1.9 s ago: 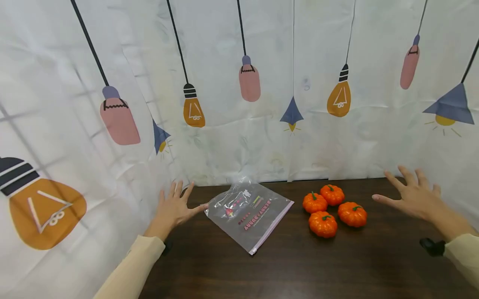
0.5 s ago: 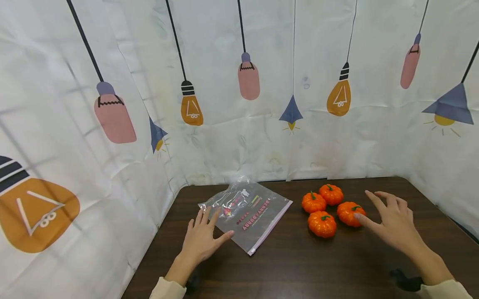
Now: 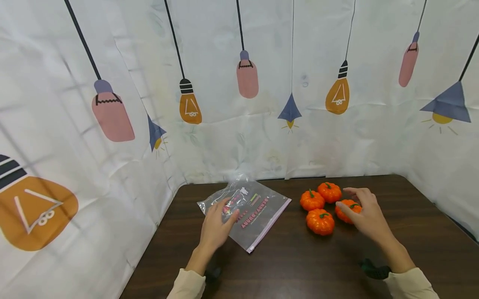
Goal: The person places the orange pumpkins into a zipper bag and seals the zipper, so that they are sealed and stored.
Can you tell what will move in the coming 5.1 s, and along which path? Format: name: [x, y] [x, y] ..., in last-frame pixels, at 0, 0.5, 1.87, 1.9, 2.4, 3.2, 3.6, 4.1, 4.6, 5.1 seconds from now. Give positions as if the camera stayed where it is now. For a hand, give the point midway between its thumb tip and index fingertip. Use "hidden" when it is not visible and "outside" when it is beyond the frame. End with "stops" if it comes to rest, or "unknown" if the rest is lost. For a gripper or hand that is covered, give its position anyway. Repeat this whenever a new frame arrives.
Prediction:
clear zipper bag: [246, 212] [246, 212] [246, 212] [246, 212] [246, 212] [245, 211] [245, 210] [245, 209] [243, 205] [244, 201]
left hand: [227, 206] [232, 201] [252, 229] [252, 230] [255, 238] [250, 237] [249, 239] [247, 240] [243, 236] [238, 225]
right hand: [336, 198] [325, 202] [315, 217] [315, 217] [313, 222] stops

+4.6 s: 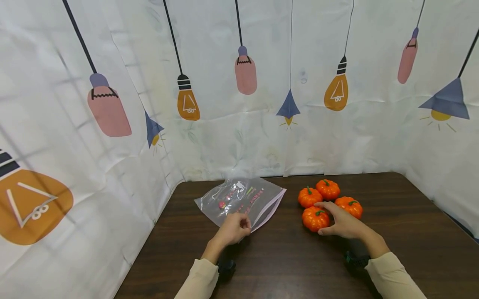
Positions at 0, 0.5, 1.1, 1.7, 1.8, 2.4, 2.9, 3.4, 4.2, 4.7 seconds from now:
small orange pumpkin: [316, 218] [315, 218] [314, 218] [308, 217] [307, 217] [306, 217] [304, 218] [303, 216] [291, 213] [284, 208]
left hand: [240, 233] [236, 222] [230, 215] [231, 215] [231, 215] [237, 214] [237, 212] [241, 214] [247, 215] [250, 216]
right hand: [310, 220] [311, 220] [309, 219] [304, 218] [303, 219] [302, 218] [300, 219] [298, 216] [287, 214] [279, 209]

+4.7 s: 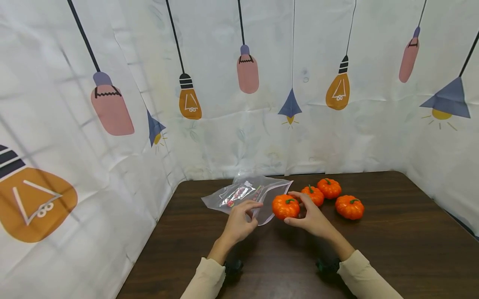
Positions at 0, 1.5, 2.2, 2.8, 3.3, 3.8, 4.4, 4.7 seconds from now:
small orange pumpkin: [286, 207] [277, 207] [276, 208] [276, 207] [272, 206] [268, 202] stops
right hand: [281, 207] [274, 208] [275, 211] [277, 213] [273, 212] [278, 206] [297, 192] [310, 186]

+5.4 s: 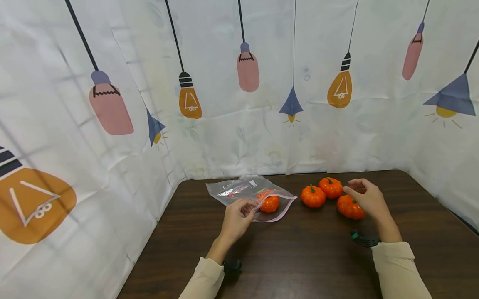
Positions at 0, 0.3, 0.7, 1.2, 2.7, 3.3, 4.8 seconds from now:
small orange pumpkin: [351, 207] [351, 207] [351, 207] [351, 206] [350, 206] [347, 201] [324, 190]
right hand: [342, 187] [344, 193] [347, 201] [348, 204] [346, 204] [344, 199] [321, 189]

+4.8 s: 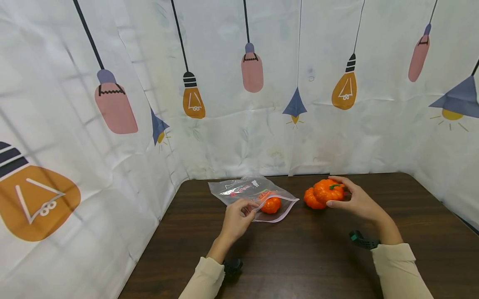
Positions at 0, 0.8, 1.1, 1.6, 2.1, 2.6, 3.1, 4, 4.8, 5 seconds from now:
small orange pumpkin: [329, 192] [302, 204] [296, 208] [287, 212] [281, 214] [277, 217] [273, 219] [279, 212] [274, 216] [273, 217]
left hand: [250, 211] [250, 212] [250, 211] [252, 212] [253, 212] [254, 213] [255, 213] [257, 215] stops
right hand: [324, 190] [297, 203] [289, 207] [279, 212] [276, 214] [271, 217] [267, 220] [273, 213] [268, 216] [268, 217]

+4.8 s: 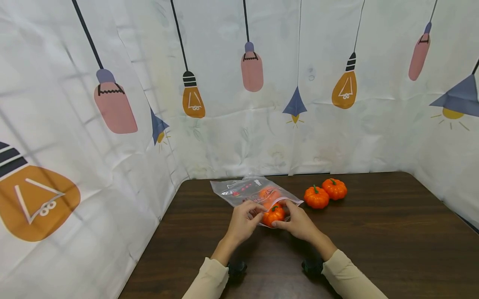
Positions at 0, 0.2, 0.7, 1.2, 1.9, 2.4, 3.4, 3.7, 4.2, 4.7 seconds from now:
small orange pumpkin: [274, 216] [273, 216] [272, 214] [269, 212] [263, 208] stops
right hand: [269, 215] [269, 216] [272, 218] [272, 219] [274, 216] [296, 196] [315, 191] [315, 192] [312, 198] [313, 199]

